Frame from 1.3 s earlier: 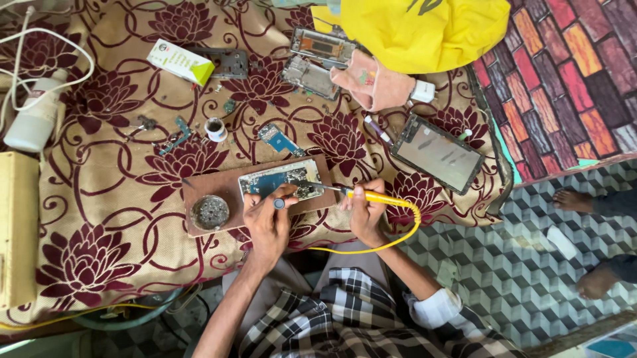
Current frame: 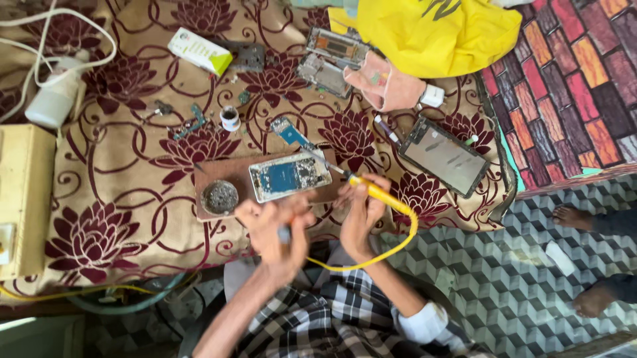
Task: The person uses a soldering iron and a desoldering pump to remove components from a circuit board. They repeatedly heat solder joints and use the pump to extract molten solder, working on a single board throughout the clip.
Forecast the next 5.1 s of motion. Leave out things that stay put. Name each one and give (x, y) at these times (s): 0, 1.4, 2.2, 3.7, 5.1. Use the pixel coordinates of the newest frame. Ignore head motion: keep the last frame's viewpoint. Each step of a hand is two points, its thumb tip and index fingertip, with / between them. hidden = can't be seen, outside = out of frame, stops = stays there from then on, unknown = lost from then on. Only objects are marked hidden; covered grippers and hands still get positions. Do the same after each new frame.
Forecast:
yellow soldering iron: (364, 185) (241, 238) (255, 228) (367, 179) (370, 183)
slim orange tool with gray cap: (285, 237) (339, 317) (335, 315) (265, 194) (254, 182)
left hand: (305, 202)/(308, 201) (394, 349)/(375, 354) outside/(391, 357) (268, 193)/(271, 183) (256, 196)/(264, 178)
right hand: (362, 184)/(361, 178) (225, 230)/(233, 224) (237, 228)/(242, 215) (367, 176)/(359, 172) (376, 178)/(368, 177)

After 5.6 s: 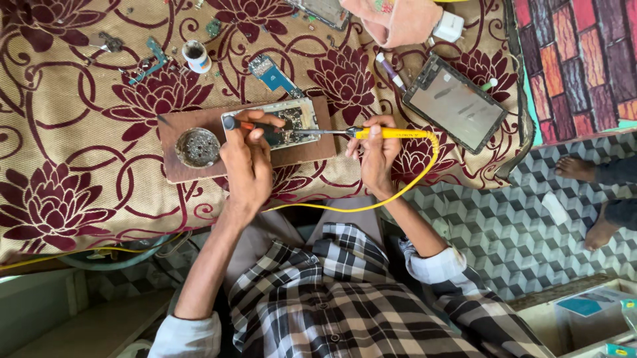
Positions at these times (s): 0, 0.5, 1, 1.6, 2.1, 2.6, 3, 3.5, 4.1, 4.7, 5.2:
yellow soldering iron: (374, 133) (368, 132) (361, 134) (339, 119) (333, 96) (339, 91) (352, 101) (368, 117) (352, 114) (346, 107) (358, 106)
slim orange tool with gray cap: (247, 125) (253, 133) (260, 134) stops
left hand: (251, 137)/(258, 116) (254, 142)/(255, 119) (259, 148)/(268, 127) (259, 148)/(269, 128) (262, 146)/(272, 129) (260, 146)/(273, 126) (258, 139)/(270, 127) stops
right hand: (377, 125)/(367, 125) (371, 127)/(363, 126) (361, 124)/(358, 125) (320, 109)/(333, 130) (310, 97)/(325, 105) (319, 84)/(334, 102) (348, 86)/(353, 106) (378, 104)/(372, 111) (335, 100)/(343, 120) (329, 101)/(337, 113) (353, 92)/(353, 108)

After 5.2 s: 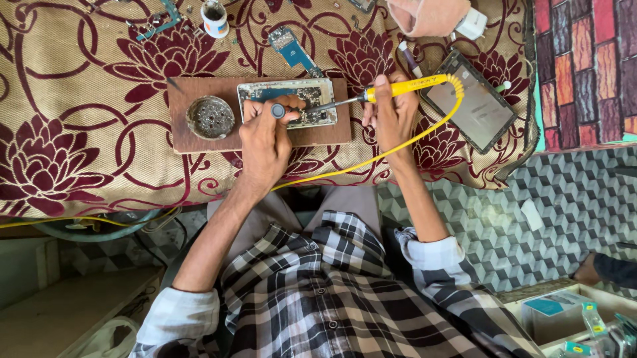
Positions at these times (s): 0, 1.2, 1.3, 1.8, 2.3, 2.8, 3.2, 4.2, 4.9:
yellow soldering iron: (382, 92) (382, 99) (382, 95) (379, 90) (376, 74) (392, 93) (408, 110) (388, 126) (388, 116)
right hand: (380, 76)/(376, 93) (375, 87)/(371, 97) (372, 85)/(369, 92) (368, 77)/(374, 99) (373, 55)/(381, 86) (395, 77)/(395, 101) (424, 100)/(402, 102) (383, 118)/(379, 118) (381, 104)/(382, 112)

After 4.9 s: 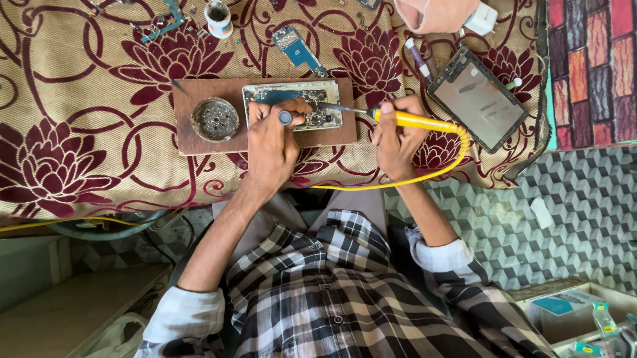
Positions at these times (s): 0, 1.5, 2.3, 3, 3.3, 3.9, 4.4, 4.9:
yellow soldering iron: (392, 117) (401, 104) (394, 112) (388, 107) (384, 119) (388, 105) (401, 112) (391, 116)
right hand: (386, 105)/(387, 113) (404, 93)/(390, 107) (394, 100)/(385, 116) (386, 95)/(383, 115) (378, 105)/(380, 123) (385, 91)/(382, 112) (408, 100)/(396, 108) (393, 103)/(386, 113)

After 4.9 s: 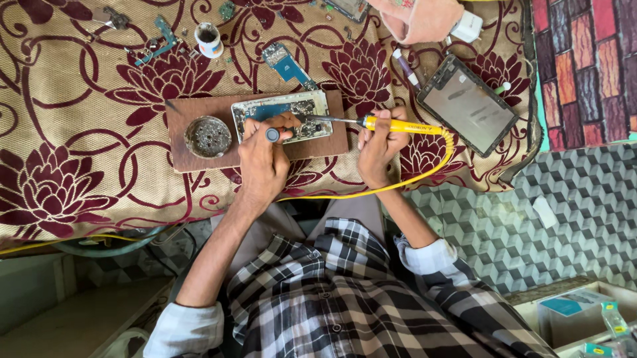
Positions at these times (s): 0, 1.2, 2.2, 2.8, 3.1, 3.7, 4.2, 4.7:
left hand: (273, 140)/(288, 126) (274, 141)/(292, 123) (278, 137)/(293, 123) (273, 143)/(292, 121) (268, 134)/(268, 111) (268, 138)/(275, 108) (271, 135)/(283, 118) (273, 138)/(289, 121)

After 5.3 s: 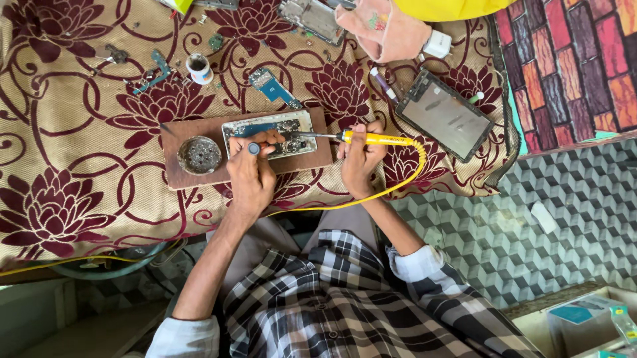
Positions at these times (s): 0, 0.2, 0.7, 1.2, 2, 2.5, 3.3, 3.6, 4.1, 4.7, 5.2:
yellow soldering iron: (360, 137) (360, 141) (360, 138) (365, 137) (364, 134) (364, 130) (359, 129) (368, 126) (364, 126) stops
slim orange tool with gray cap: (261, 146) (262, 146) (263, 148) (264, 148) (266, 149) (266, 148) (263, 151) (256, 145) (245, 141) (254, 144) (252, 148)
left hand: (258, 154)/(269, 140) (258, 157)/(271, 142) (258, 157)/(272, 142) (257, 159)/(271, 141) (261, 159)/(274, 143) (260, 156)/(273, 141) (259, 152)/(273, 142) (258, 150)/(255, 130) (249, 147)/(248, 130) (253, 153)/(250, 126) (251, 152)/(246, 129)
right hand: (357, 125)/(355, 136) (358, 130)/(359, 142) (357, 128)/(358, 139) (367, 126)/(361, 135) (365, 122)/(359, 134) (364, 120)/(359, 131) (360, 120)/(350, 128) (370, 117)/(364, 119) (367, 115)/(361, 122) stops

